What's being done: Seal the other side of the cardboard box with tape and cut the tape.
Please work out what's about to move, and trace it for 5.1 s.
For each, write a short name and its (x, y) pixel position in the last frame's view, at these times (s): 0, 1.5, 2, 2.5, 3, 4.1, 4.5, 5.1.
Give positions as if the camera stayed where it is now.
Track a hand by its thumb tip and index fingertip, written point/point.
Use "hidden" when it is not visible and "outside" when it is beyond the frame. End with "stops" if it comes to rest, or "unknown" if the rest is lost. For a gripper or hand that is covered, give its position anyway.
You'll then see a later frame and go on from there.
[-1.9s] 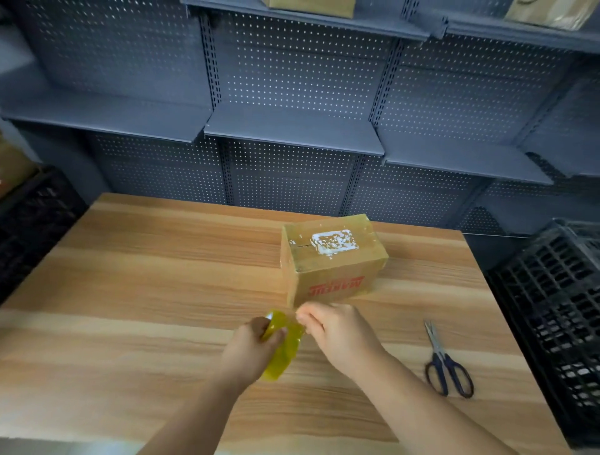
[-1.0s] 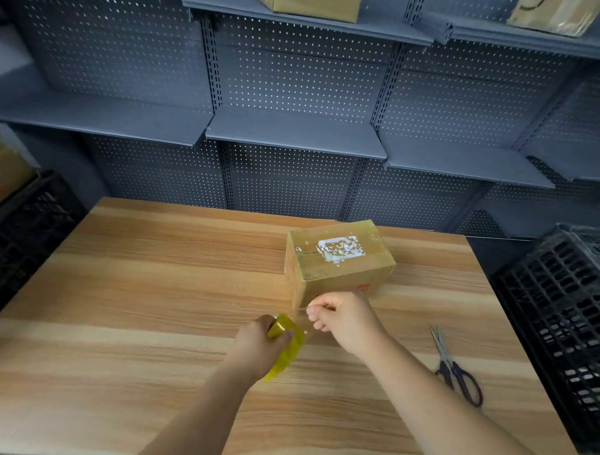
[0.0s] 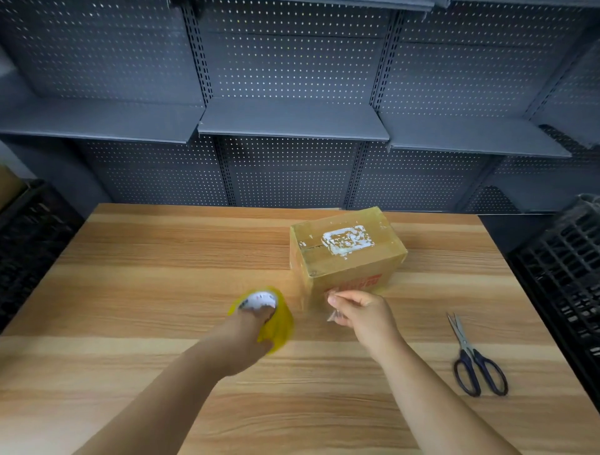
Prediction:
yellow packing tape roll: (262, 320) (262, 275) (262, 272) (264, 273) (270, 272) (292, 281) (287, 281) (286, 282)
cardboard box with torn white label: (346, 255) (346, 255) (346, 255) (346, 255) (352, 255) (365, 264) stops
left hand: (272, 338)/(274, 313) (274, 293)/(278, 272) (271, 289)/(276, 270) (273, 291)/(278, 271) (276, 291)/(284, 271) (299, 302)/(305, 284) stops
right hand: (329, 298)/(328, 295) (338, 279)/(336, 282) (336, 273)/(343, 284) (320, 291)/(334, 250) (340, 281)/(331, 256) (349, 294)/(340, 262) (350, 293)/(341, 263) (357, 294)/(345, 264)

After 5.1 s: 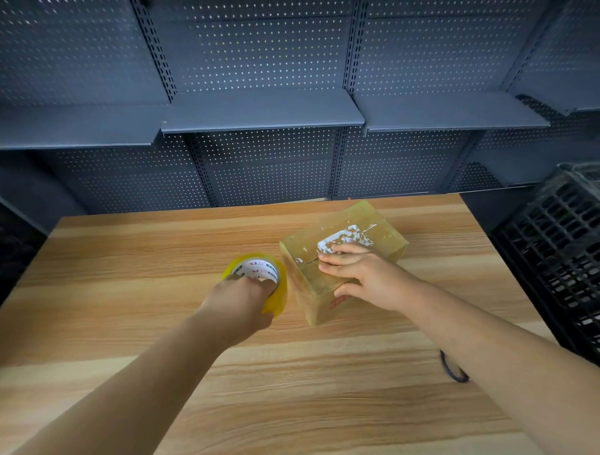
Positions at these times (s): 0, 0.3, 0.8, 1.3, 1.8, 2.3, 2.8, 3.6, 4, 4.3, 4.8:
yellow packing tape roll: (255, 285) (274, 288) (279, 312) (281, 294) (290, 309) (287, 309) (279, 305) (274, 304) (271, 304) stops
dark blue-handled scissors: (452, 359) (452, 359) (452, 359) (452, 359) (459, 337) (457, 340) (401, 401) (350, 310) (338, 310) (332, 312) (318, 314)
left hand: (273, 306)/(273, 284) (295, 311)/(292, 286) (285, 334)/(296, 296) (283, 358)/(283, 323) (312, 326)/(308, 293) (306, 321)/(303, 289) (296, 323)/(298, 294) (289, 324)/(292, 299) (286, 320)/(290, 293) (286, 320)/(289, 294) (280, 319)/(286, 295)
right hand: (333, 290)/(318, 260) (350, 292)/(331, 264) (350, 292)/(331, 264) (370, 291)/(344, 256) (453, 354)/(470, 354) (466, 352)/(481, 346) (383, 434)/(405, 416) (364, 303)/(372, 279) (347, 298)/(360, 279) (340, 292)/(349, 279) (318, 287)/(323, 272)

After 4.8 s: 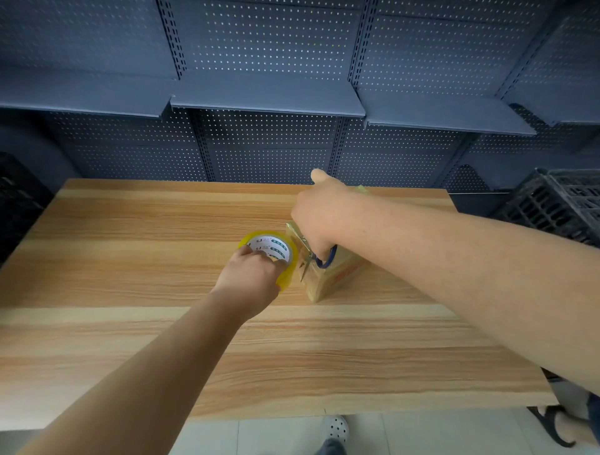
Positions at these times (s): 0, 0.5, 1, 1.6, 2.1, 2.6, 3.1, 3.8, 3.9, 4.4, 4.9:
yellow packing tape roll: (268, 260) (263, 262) (252, 260) (234, 258) (248, 242) (388, 245) (435, 244) (458, 229) (468, 221) (464, 199) (445, 195)
dark blue-handled scissors: (313, 255) (304, 257) (308, 254) (297, 251) (402, 267) (460, 326) (499, 342) stops
left hand: (277, 275)/(283, 256) (271, 277)/(277, 259) (262, 274)/(269, 257) (249, 273)/(254, 253) (262, 258)/(256, 244) (399, 270)/(397, 240) (449, 273)/(447, 252) (467, 264)/(474, 243) (480, 258)/(491, 223) (475, 239)/(473, 197) (463, 236)/(465, 205)
right hand: (313, 246)/(319, 230) (304, 237)/(309, 231) (319, 253)/(330, 237) (318, 268)/(323, 233) (397, 280)/(399, 286) (456, 328)/(466, 338) (458, 240)/(466, 212) (484, 227)/(494, 212) (492, 221)/(503, 202) (489, 203)/(516, 179) (482, 203)/(501, 183)

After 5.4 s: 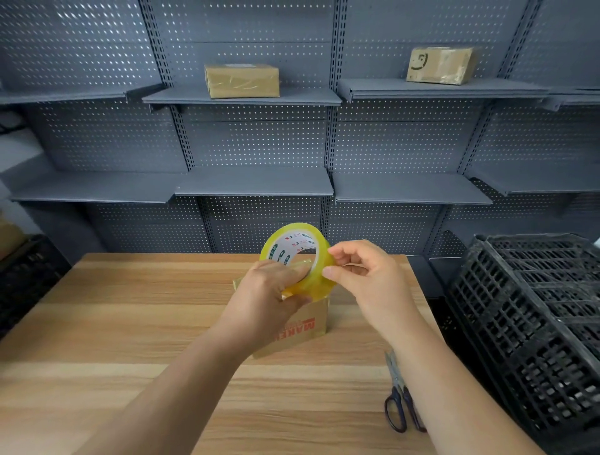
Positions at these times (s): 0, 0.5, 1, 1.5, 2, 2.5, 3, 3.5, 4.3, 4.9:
yellow packing tape roll: (297, 263) (302, 263) (294, 268) (285, 252) (285, 249) (287, 256) (283, 259) (279, 254) (271, 264) (280, 273)
left hand: (312, 296)/(314, 273) (313, 303)/(317, 274) (308, 307)/(312, 278) (296, 296)/(304, 270) (302, 288)/(313, 266) (305, 295)/(315, 270) (302, 297)/(310, 275) (297, 292)/(303, 273) (288, 311)/(299, 280) (294, 301)/(291, 288)
right hand: (323, 273)/(326, 253) (329, 280)/(333, 274) (331, 270)/(325, 262) (320, 265)/(323, 257) (317, 260)/(323, 251) (314, 268)/(321, 252) (309, 267)/(316, 251) (305, 266)/(311, 262) (316, 264)/(315, 269) (302, 278)/(313, 240)

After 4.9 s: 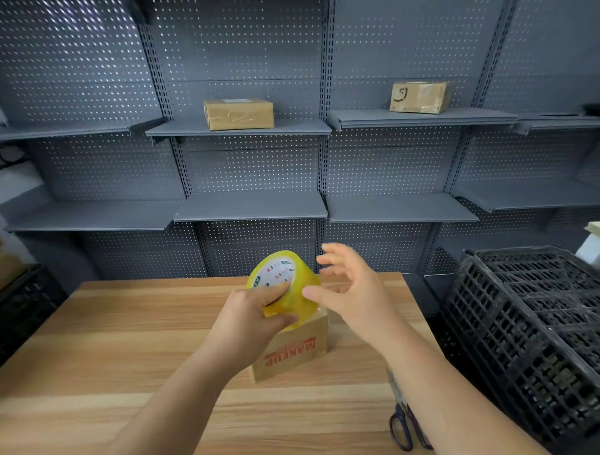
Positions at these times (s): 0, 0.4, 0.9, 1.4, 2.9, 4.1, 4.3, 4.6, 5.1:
yellow packing tape roll: (284, 289) (283, 294) (303, 285) (305, 280) (291, 283) (282, 308) (285, 313) (295, 326) (301, 361)
left hand: (298, 315)/(294, 303) (297, 320)/(301, 293) (318, 313)/(325, 279) (319, 313)/(329, 283) (309, 301)/(302, 273) (298, 326)/(297, 319) (300, 333)/(298, 330) (311, 340)/(300, 341) (315, 368)/(305, 366)
right hand: (305, 292)/(313, 257) (311, 294)/(310, 286) (337, 287)/(337, 286) (346, 281)/(343, 286) (328, 285)/(325, 284) (302, 296)/(302, 288) (304, 299)/(304, 300) (317, 315)/(317, 318) (339, 359)/(342, 351)

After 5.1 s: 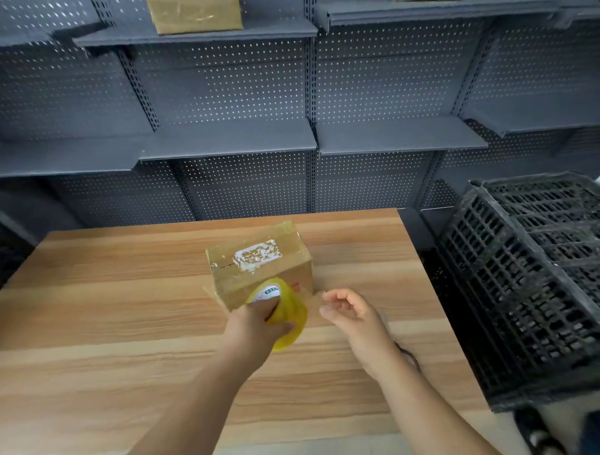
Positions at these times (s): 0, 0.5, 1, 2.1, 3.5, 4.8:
yellow packing tape roll: (277, 313) (288, 315) (288, 330) (288, 344) stops
cardboard box with torn white label: (260, 268) (260, 268) (260, 268) (260, 268) (235, 253) (242, 255)
left hand: (292, 322)/(282, 319) (303, 324)/(297, 315) (309, 345)/(305, 330) (274, 346)/(267, 337) (216, 273)/(225, 265) (232, 294)/(227, 268)
right hand: (320, 310)/(323, 302) (315, 309)/(328, 297) (358, 322)/(368, 316) (347, 324)/(358, 298) (228, 294)/(242, 243) (248, 286)/(250, 246)

